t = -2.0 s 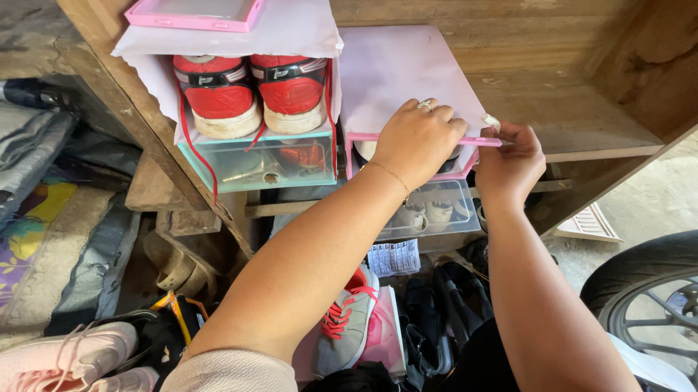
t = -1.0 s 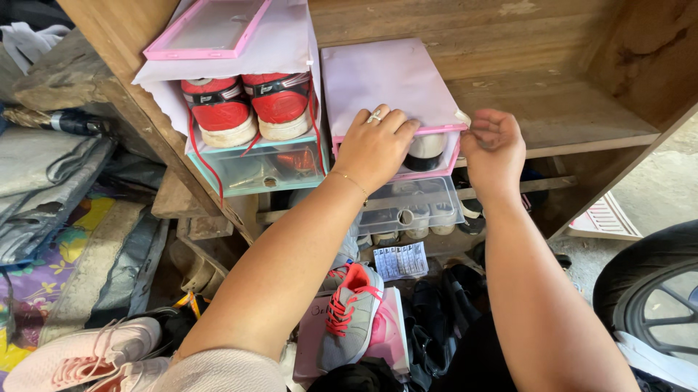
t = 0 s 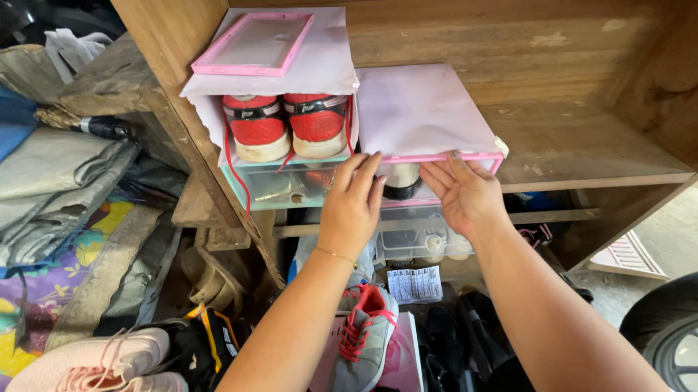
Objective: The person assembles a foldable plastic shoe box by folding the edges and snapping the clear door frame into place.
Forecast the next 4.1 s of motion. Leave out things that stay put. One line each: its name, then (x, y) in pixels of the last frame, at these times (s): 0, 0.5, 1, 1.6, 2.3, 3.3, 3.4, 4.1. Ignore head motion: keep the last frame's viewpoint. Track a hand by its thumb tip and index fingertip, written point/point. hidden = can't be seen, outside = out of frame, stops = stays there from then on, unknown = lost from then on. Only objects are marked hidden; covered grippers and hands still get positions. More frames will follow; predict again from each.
left hand: (382, 180)/(377, 157) (377, 172)/(380, 154) (375, 169)/(377, 154) (376, 167)/(378, 152) (375, 169)/(376, 154) (372, 167)/(366, 151) (362, 172)/(354, 153) (358, 197)/(351, 187)
right hand: (455, 153)/(445, 145) (437, 165)/(424, 153) (429, 163)/(419, 154) (436, 161)/(437, 154) (467, 159)/(468, 145) (470, 155)/(488, 144) (471, 156)/(484, 145) (474, 162)/(485, 154)

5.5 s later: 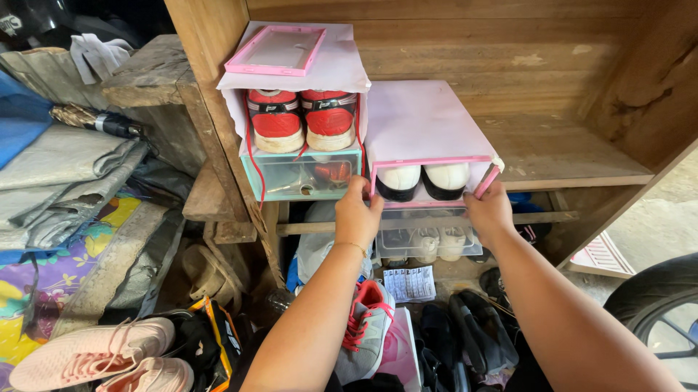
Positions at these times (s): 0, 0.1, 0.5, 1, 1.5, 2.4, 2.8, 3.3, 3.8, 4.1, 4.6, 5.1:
pink frame with hinged clear door and taped corner: (425, 205) (426, 207) (429, 220) (424, 218) (421, 234) (417, 229) (420, 222) (421, 324) (387, 325) (406, 299) (447, 307) (435, 303)
left hand: (377, 196)/(367, 189) (377, 196)/(367, 186) (372, 203)/(366, 189) (375, 205)/(363, 188) (371, 202)/(360, 200) (373, 205)/(363, 204) (371, 207)/(365, 201) (389, 270)/(382, 260) (355, 287)/(346, 278) (381, 295)/(369, 285) (412, 320)/(394, 290) (304, 75)/(298, 60)
right hand: (465, 195)/(475, 186) (465, 199)/(466, 188) (464, 219)/(474, 204) (457, 218)/(453, 206) (466, 241)/(445, 222) (371, 168)/(402, 158) (383, 162)/(388, 160) (368, 156)/(387, 155) (476, 223)/(479, 227) (467, 270)/(463, 263) (515, 261)/(516, 259) (464, 231)/(461, 225)

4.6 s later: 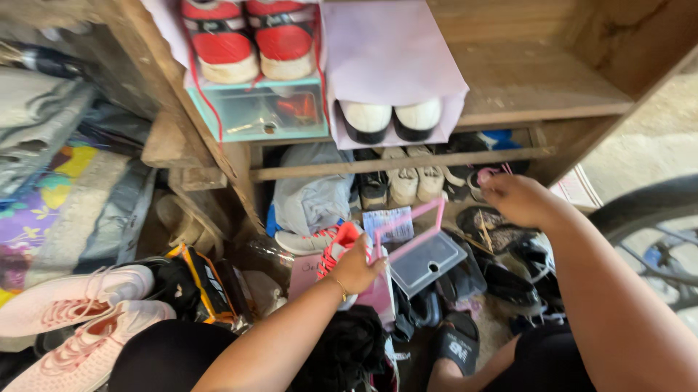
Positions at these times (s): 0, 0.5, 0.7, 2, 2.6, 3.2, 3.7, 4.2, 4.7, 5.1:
pink frame with hinged clear door and taped corner: (417, 244) (407, 232) stops
pink-framed clear door panel: hidden outside outside (324, 197) (384, 214) (397, 225) (402, 216) (400, 214) (399, 219) (382, 210)
left hand: (383, 259)/(365, 232) outside outside (271, 184)/(271, 177) (333, 207)/(336, 201) (362, 222)/(367, 219) (360, 215)/(369, 209) (361, 215)/(369, 210) (374, 224)/(380, 218) (346, 202)/(351, 200)
right hand: (485, 195)/(486, 193) (433, 166)/(430, 160) (416, 171)/(412, 162) (352, 159)/(338, 162) (419, 162)/(393, 168) (423, 182)/(414, 198) (451, 183)/(434, 190) (436, 177)/(430, 187) (424, 190)/(431, 181) (405, 199)/(394, 196)

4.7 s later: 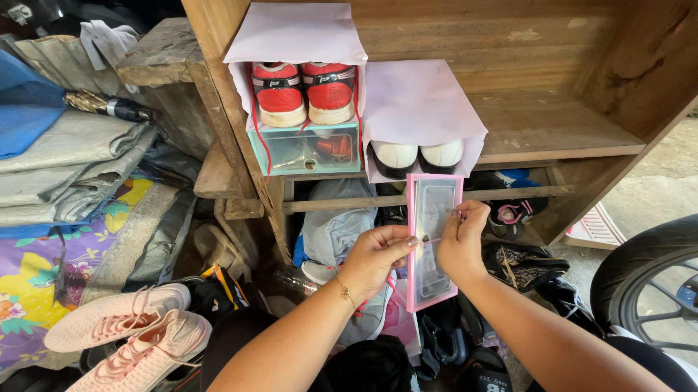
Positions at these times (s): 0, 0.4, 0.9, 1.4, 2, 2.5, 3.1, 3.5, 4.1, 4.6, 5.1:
pink-framed clear door panel: (434, 240) (419, 230) (479, 171) (553, 143) (528, 145) stops
white shoe with black sole: (394, 158) (394, 158) (394, 158) (394, 158) (392, 147) (420, 223) (583, 195) (631, 180) (558, 242) (460, 262) (435, 302)
white shoe with black sole: (442, 156) (442, 156) (442, 156) (442, 156) (441, 155) (460, 218) (674, 139) outside (634, 240) (522, 259) (503, 289)
left hand: (413, 242)/(418, 238) (388, 223)/(391, 221) (396, 230)/(400, 222) (445, 184)/(443, 138) (456, 149)/(437, 134) (457, 212)/(426, 197) (677, 95)/(643, 111) outside/(652, 134) (667, 202)/(616, 214) (478, 305)/(478, 283) (417, 257)/(414, 247)
right hand: (455, 216)/(461, 208) (438, 223)/(428, 221) (499, 174)/(490, 183) (564, 156)/(547, 151) (473, 160)/(444, 162) (479, 172)/(441, 170) outside outside (641, 226)/(629, 204) (512, 287)/(511, 264) (478, 202)/(495, 185)

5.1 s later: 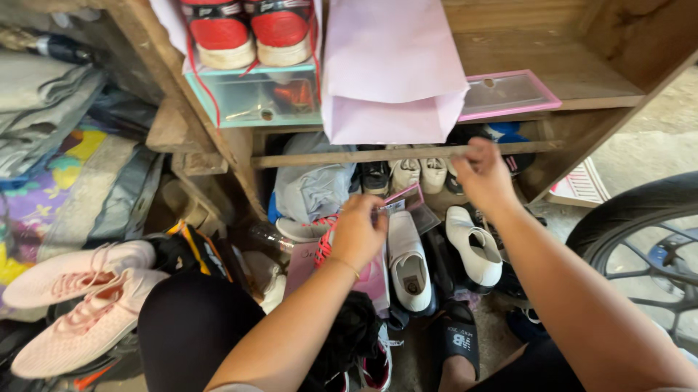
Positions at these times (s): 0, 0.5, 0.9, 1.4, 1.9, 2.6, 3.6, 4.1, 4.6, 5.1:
lilac plastic shoe box body: (393, 63) (393, 72) (393, 66) (421, 66) (414, 80) (491, 74) (495, 58) (562, 29) (515, 45) (440, 57)
black cloth: (351, 329) (344, 327) (370, 279) (414, 303) (423, 255) (427, 197) (430, 256) (391, 216) (435, 261) (449, 274)
left hand: (382, 219)/(380, 209) (339, 314)/(327, 305) (290, 233)/(315, 221) (330, 233)/(384, 233) (412, 227)/(439, 211) (402, 162)/(427, 160) (400, 195)/(411, 183) (366, 165)/(375, 149) (454, 170)/(452, 143) (465, 143)/(475, 120)
right hand: (452, 160)/(472, 141) (448, 118)/(443, 120) (453, 112)/(446, 115) (528, 86)/(536, 53) (488, 152)/(494, 121) (497, 127)/(510, 128) (575, 134)/(521, 99) (623, 145)/(600, 82) (579, 171)/(603, 70) outside/(603, 64)

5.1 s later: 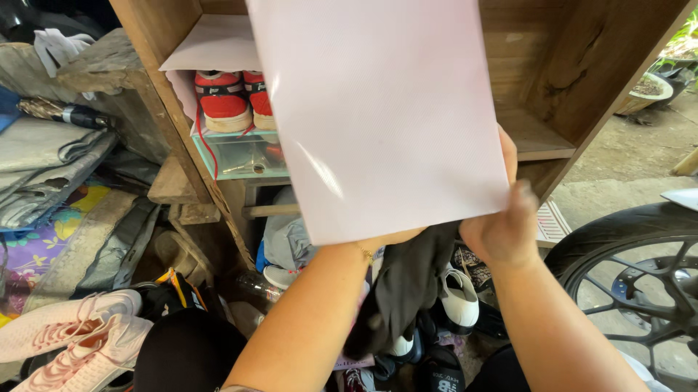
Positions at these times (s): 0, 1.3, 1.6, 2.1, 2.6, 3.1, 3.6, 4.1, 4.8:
lilac plastic shoe box body: (382, 114) (381, 128) (382, 137) (374, 138) (363, 157) (423, 225) (416, 179) (373, 191) (391, 208)
black cloth: (406, 285) (383, 238) (407, 267) (383, 276) (363, 287) (380, 302) (397, 317) (415, 332) hidden
left hand: (412, 177)/(419, 160) (369, 149)/(367, 140) (411, 203)/(412, 179) (357, 152)/(359, 136) (369, 194)/(377, 182) (437, 228)/(440, 209) (433, 205)/(433, 187) (432, 207)/(432, 190) (425, 202)/(424, 185)
right hand: (524, 182)/(481, 119) (427, 207)/(435, 159) (425, 199)/(431, 154) (441, 209)/(435, 168) (474, 184)/(454, 164) (524, 143)/(512, 133) (541, 130)/(500, 114) (499, 140)/(461, 144) (483, 151)/(472, 133)

